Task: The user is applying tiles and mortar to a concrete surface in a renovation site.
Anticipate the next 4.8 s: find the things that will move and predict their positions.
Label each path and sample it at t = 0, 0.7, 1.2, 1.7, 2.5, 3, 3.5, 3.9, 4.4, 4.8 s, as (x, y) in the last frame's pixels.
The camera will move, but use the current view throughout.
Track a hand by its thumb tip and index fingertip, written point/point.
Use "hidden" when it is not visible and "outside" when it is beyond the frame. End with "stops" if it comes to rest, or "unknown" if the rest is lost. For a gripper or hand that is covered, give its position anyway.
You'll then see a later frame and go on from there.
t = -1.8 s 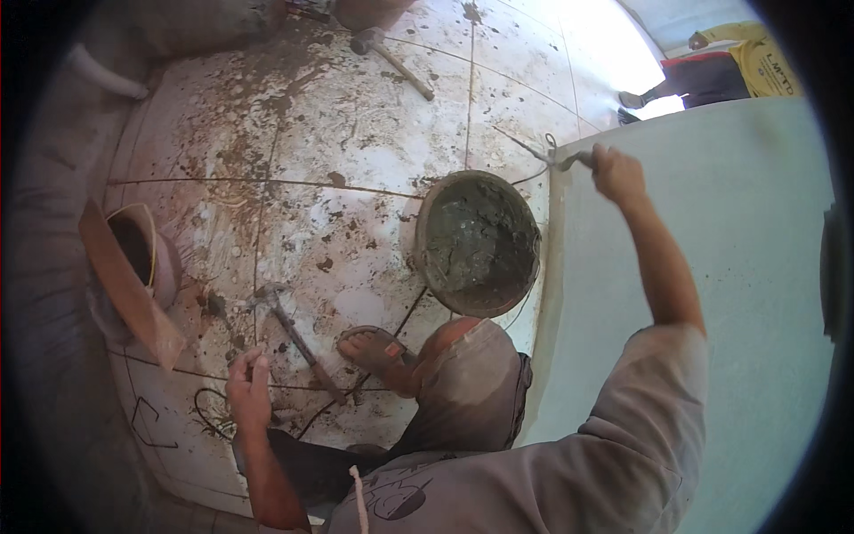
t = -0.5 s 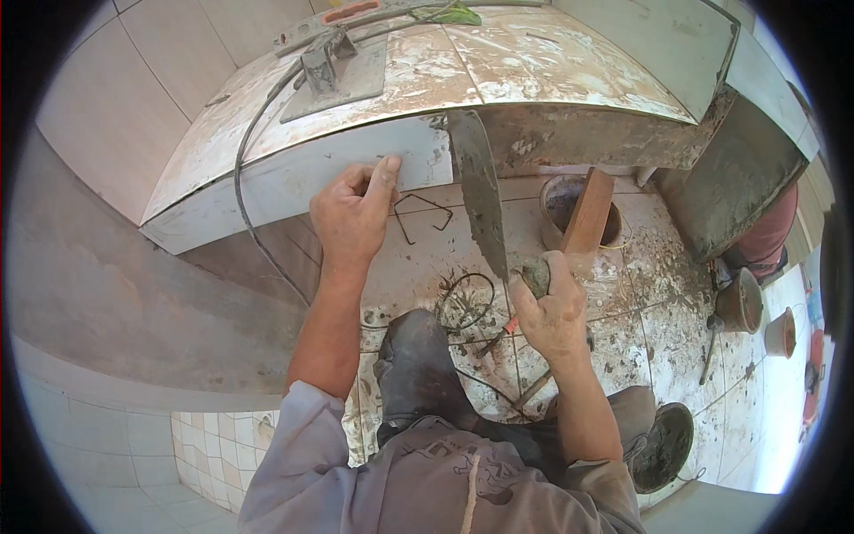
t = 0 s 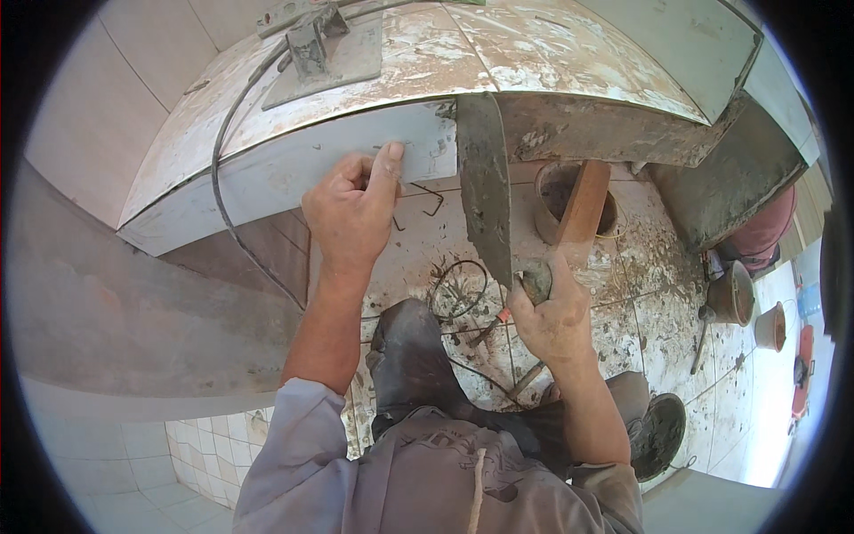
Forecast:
mortar trowel with wooden handle: (487, 200) (484, 275) (512, 219) (498, 199) (498, 187) (529, 207) (547, 184) (559, 182) (564, 172) (568, 179)
left hand: (394, 147)/(393, 180) (401, 131)/(400, 165) (398, 133)/(393, 165) (407, 161)/(421, 187) (423, 224)/(457, 226) (465, 259)/(485, 263) (456, 250)/(481, 257) (470, 236)/(488, 241) (454, 254)/(471, 260) (436, 263)/(453, 267)
right hand: (513, 282)/(536, 270) (514, 340)/(533, 323) (495, 302)/(505, 290) (501, 279)/(503, 268) (501, 274)/(502, 268) (528, 279)/(526, 279) (550, 252)/(543, 256) (565, 255)/(558, 264) (558, 247)/(556, 253) (548, 244)/(551, 251)

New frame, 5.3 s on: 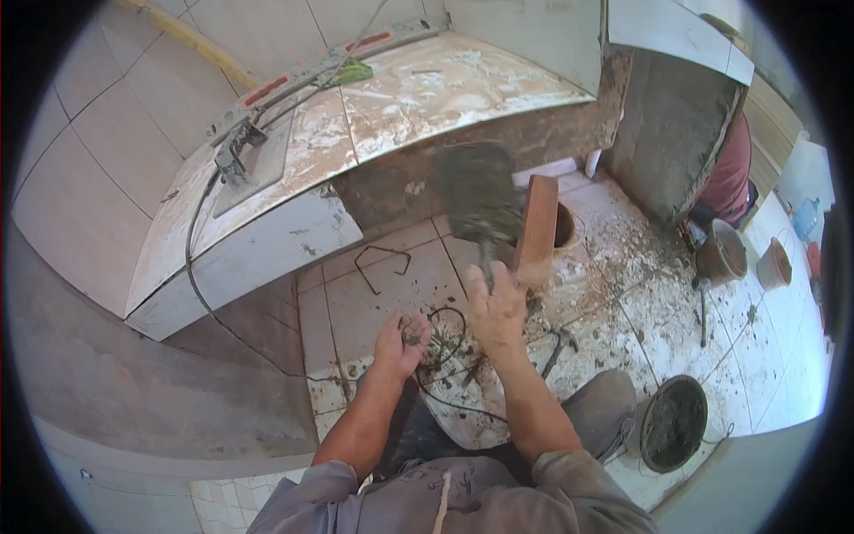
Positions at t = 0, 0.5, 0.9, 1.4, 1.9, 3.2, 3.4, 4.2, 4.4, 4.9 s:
mortar trowel with wooden handle: (480, 203) (509, 194) (438, 212) (464, 199) (557, 188) (670, 377) (644, 348) (638, 343) stops
long white tile strip with terracotta back: (536, 231) (536, 231) (536, 231) (536, 231) (536, 231) (536, 231) (536, 231) (552, 232) (559, 222) (609, 205)
left hand: (394, 313)/(413, 313) (388, 309)/(407, 310) (386, 310)/(405, 312) (378, 314)/(399, 315) (382, 312)/(400, 315) (494, 325)/(493, 330) (502, 291)/(481, 294) (531, 267)/(527, 274) (541, 258)/(540, 265) (513, 270)/(522, 287)
right hand: (473, 270)/(485, 271) (471, 261)/(486, 262) (452, 279)/(468, 278) (463, 266)/(477, 268) (523, 227)/(520, 239) (659, 399)/(658, 405) (637, 369)/(639, 377) (566, 266)/(574, 250) (548, 289)/(549, 255) (648, 207)/(644, 193)

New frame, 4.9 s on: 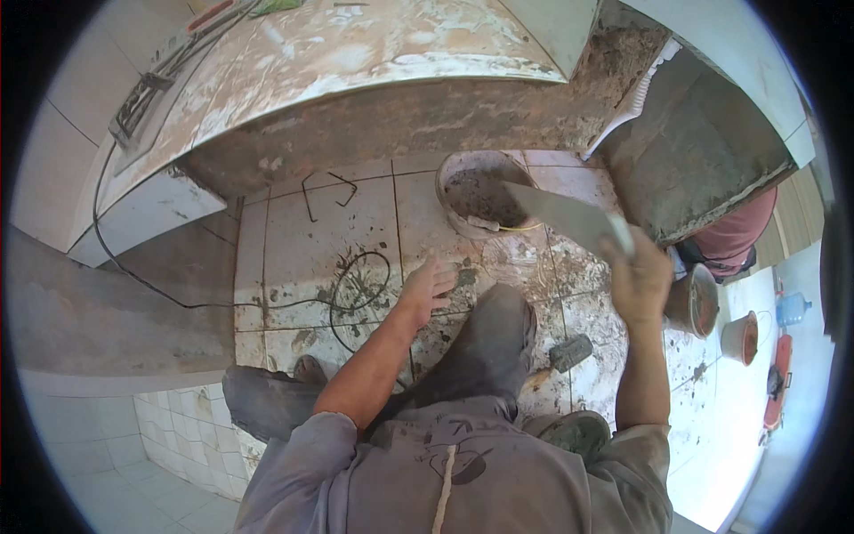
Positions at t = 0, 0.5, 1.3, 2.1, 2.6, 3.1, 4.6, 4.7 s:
long white tile strip with terracotta back: (567, 218) (478, 243) (401, 121) (392, 127) (407, 127) (393, 116) (419, 123) (416, 119)
left hand: (433, 249)/(446, 266) (354, 256)/(373, 251) (255, 184)/(271, 182) (212, 180)/(255, 181) (212, 182)/(250, 178) (216, 179)/(261, 176) (341, 146)/(361, 143) (338, 146)/(357, 142)
right hand: (611, 245)/(615, 226) (616, 258)/(617, 240) (601, 141)/(597, 130) (575, 119)/(588, 120) (571, 110)/(594, 118) (568, 109)/(601, 114) (580, 152)/(603, 136) (581, 160)/(602, 143)

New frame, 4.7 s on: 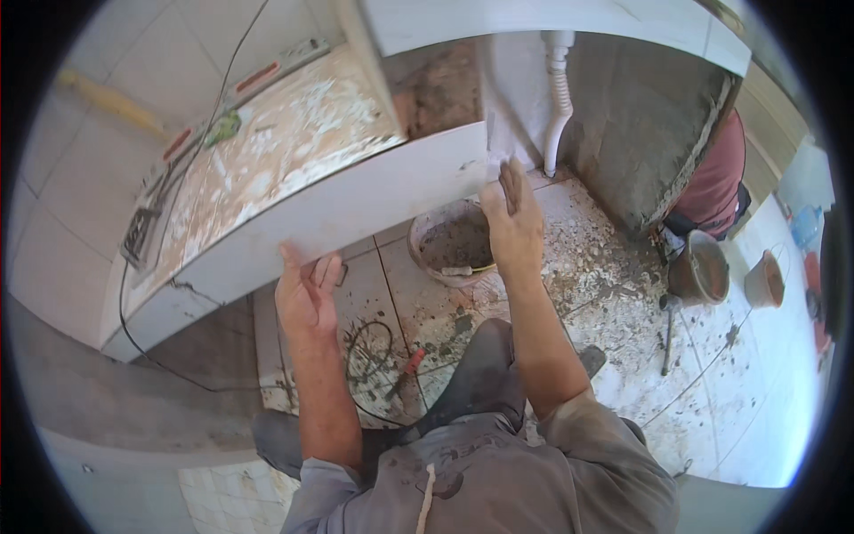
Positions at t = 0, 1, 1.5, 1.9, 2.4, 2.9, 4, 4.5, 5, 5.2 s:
long white tile strip with terracotta back: (334, 207) (340, 213) (327, 208) (326, 205) (332, 205) (329, 202) (317, 220) (308, 223) (321, 218) (322, 214)
left hand: (284, 244)/(305, 235) (284, 243)/(306, 239) (299, 232)/(319, 230) (300, 234)/(322, 225) (299, 233)/(329, 227) (293, 234)/(330, 231) (296, 235)/(329, 243) (290, 236)/(322, 238) (285, 234)/(323, 235) (282, 235)/(321, 234)
right hand: (487, 187)/(512, 161) (462, 182)/(483, 159) (449, 190)/(446, 190) (395, 198)/(395, 207) (415, 192)/(403, 201) (409, 195)/(398, 199) (390, 209)/(427, 172) (314, 235)/(330, 173) (455, 164)/(517, 137) (453, 167)/(504, 143)

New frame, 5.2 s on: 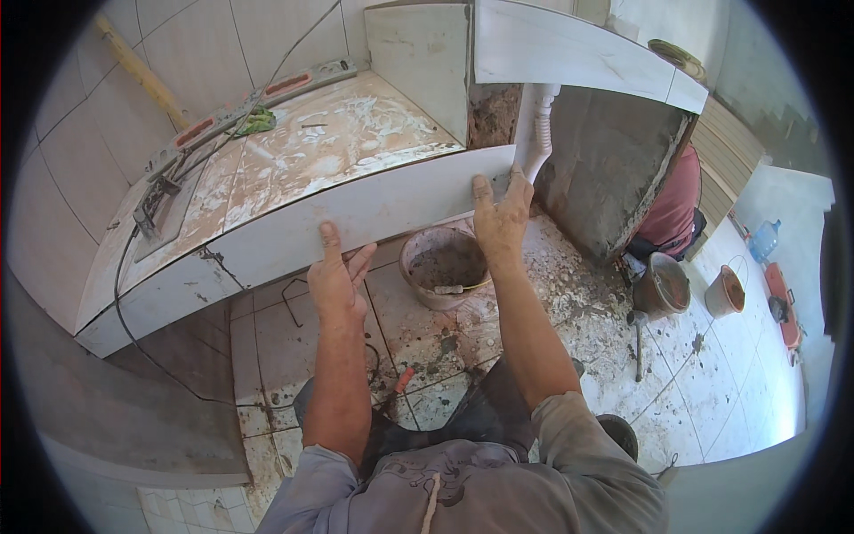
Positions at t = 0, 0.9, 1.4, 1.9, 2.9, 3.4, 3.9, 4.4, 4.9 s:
mortar trowel with wooden handle: hidden (576, 369) (576, 369) (566, 379) (615, 462) (606, 458) (593, 460) (588, 456) (592, 446)
long white tile strip with terracotta back: (360, 211) (391, 348) (370, 401) (358, 402) (405, 382) (430, 379) (436, 373) (436, 376) (435, 381)
left hand: (323, 223)/(348, 234) (312, 326)/(337, 321) (352, 350)/(347, 356) (348, 349)/(351, 354) (385, 339)/(423, 336) (409, 333)/(446, 339) (415, 328)/(449, 334) (416, 331)/(451, 338) (414, 336)/(446, 340)
right hand: (478, 181)/(515, 167) (480, 368)/(494, 354) (611, 428)/(611, 429) (535, 404)/(549, 409) (619, 490)/(626, 489) (621, 480)/(619, 482) (610, 479)/(608, 479) (610, 469)/(609, 467) (611, 462)/(616, 467)

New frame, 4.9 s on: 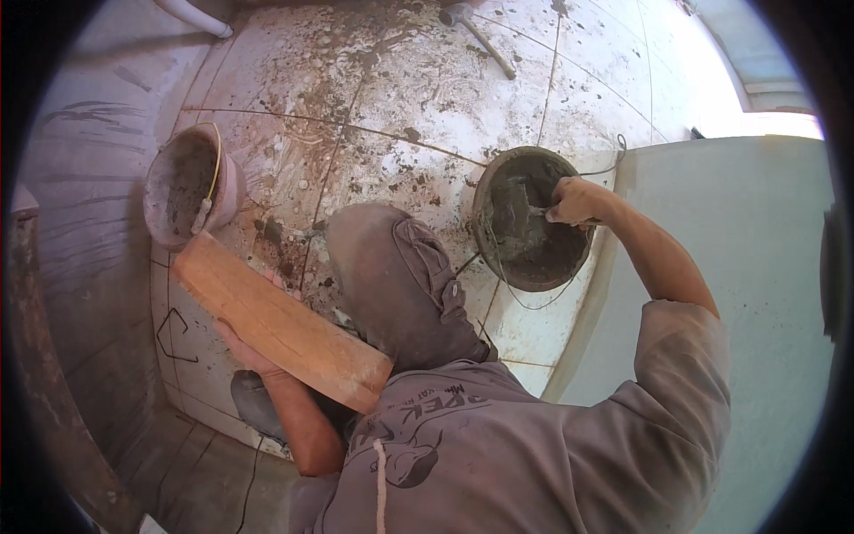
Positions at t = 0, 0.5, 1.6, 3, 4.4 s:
mortar trowel with wooden handle: (515, 208) (541, 198) (553, 231) (443, 200) (425, 239)
long white tile strip with terracotta back: (280, 324) (286, 308) (273, 407) (276, 382) (276, 389)
left hand: (216, 324)/(244, 275) (219, 304)/(247, 257) (219, 407)/(229, 375) (226, 376)/(242, 345) (224, 379)/(240, 351)
right hand: (554, 216)/(566, 215) (574, 222)/(578, 232) (550, 266)/(549, 258) (463, 243)/(469, 231) (462, 249)/(471, 234)

